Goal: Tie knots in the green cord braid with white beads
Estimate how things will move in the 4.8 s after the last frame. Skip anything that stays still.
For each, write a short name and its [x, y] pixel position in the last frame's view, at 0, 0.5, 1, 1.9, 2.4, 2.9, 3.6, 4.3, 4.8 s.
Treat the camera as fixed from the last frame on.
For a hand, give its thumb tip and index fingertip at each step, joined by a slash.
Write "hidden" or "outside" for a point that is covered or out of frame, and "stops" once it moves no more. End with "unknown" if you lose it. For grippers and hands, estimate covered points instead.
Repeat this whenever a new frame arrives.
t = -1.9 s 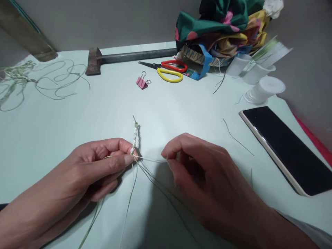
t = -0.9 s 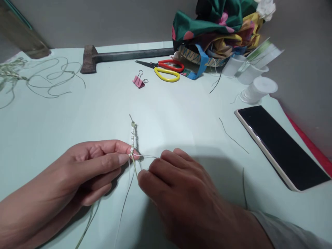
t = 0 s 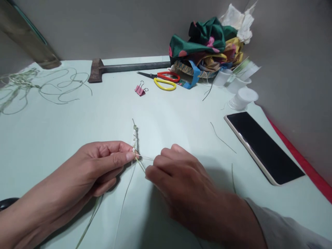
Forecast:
left hand: [148, 154]/[129, 171] [143, 155]/[128, 166] [141, 145]/[140, 149] [142, 142]/[142, 144] [142, 147]/[128, 160] [142, 158]/[125, 173] [144, 164]/[127, 172] [144, 163]/[131, 171] [139, 155]/[135, 170]
right hand: [171, 174]/[155, 190] [146, 152]/[142, 154] [168, 153]/[165, 163] outside [161, 185]/[155, 183] [148, 158]/[150, 168] [154, 152]/[148, 169] [143, 162]/[141, 179] [150, 151]/[150, 172]

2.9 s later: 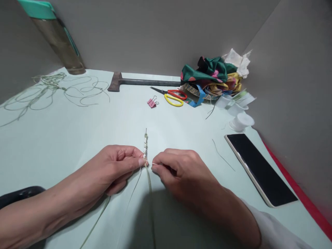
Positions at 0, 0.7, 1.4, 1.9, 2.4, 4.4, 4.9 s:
left hand: [153, 164]/[136, 177] [155, 169]/[137, 176] [155, 169]/[140, 175] [151, 161]/[143, 175] [154, 168]/[138, 177] [147, 162]/[135, 176] unknown
right hand: [155, 165]/[156, 175] [164, 160]/[157, 176] [152, 169]/[150, 184] [161, 159]/[159, 178] [156, 165]/[163, 185] [145, 187]/[148, 198] [161, 191]/[151, 192]

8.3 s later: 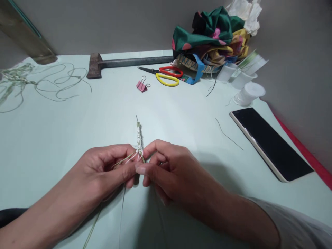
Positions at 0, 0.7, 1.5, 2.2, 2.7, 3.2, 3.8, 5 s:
left hand: [149, 170]/[131, 183] [141, 159]/[125, 186] unknown
right hand: [133, 168]/[140, 169] [148, 166]/[149, 171] [149, 168]/[150, 173] [149, 167]/[149, 172] [150, 171]/[150, 173] [145, 168]/[148, 175] [148, 171]/[147, 177] [150, 166]/[150, 176]

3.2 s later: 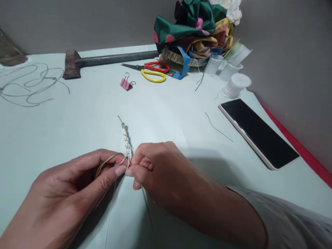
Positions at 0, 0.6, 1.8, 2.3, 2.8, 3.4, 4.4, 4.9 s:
right hand: [135, 171]/[137, 180] [138, 175]/[136, 182] [139, 169]/[139, 180] [141, 170]/[139, 179] [138, 169]/[141, 183] [140, 175]/[140, 180] [154, 179]/[147, 168] [147, 168]/[142, 168]

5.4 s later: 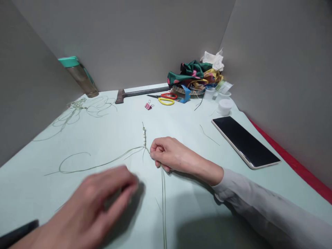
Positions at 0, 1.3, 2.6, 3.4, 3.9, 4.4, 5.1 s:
left hand: [134, 166]/[134, 176] [149, 137]/[144, 151] unknown
right hand: [154, 157]/[154, 160] [154, 160]/[154, 162] [157, 159]/[157, 162] [156, 152]/[155, 159] [140, 162]/[141, 160] [150, 161]/[143, 167] [159, 156]/[158, 158]

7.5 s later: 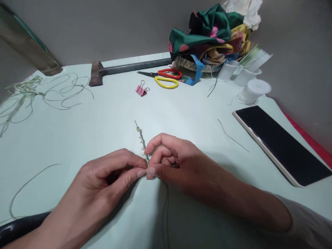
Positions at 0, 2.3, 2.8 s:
right hand: [151, 170]/[146, 159] [164, 178]/[163, 183] [172, 182]/[172, 181]

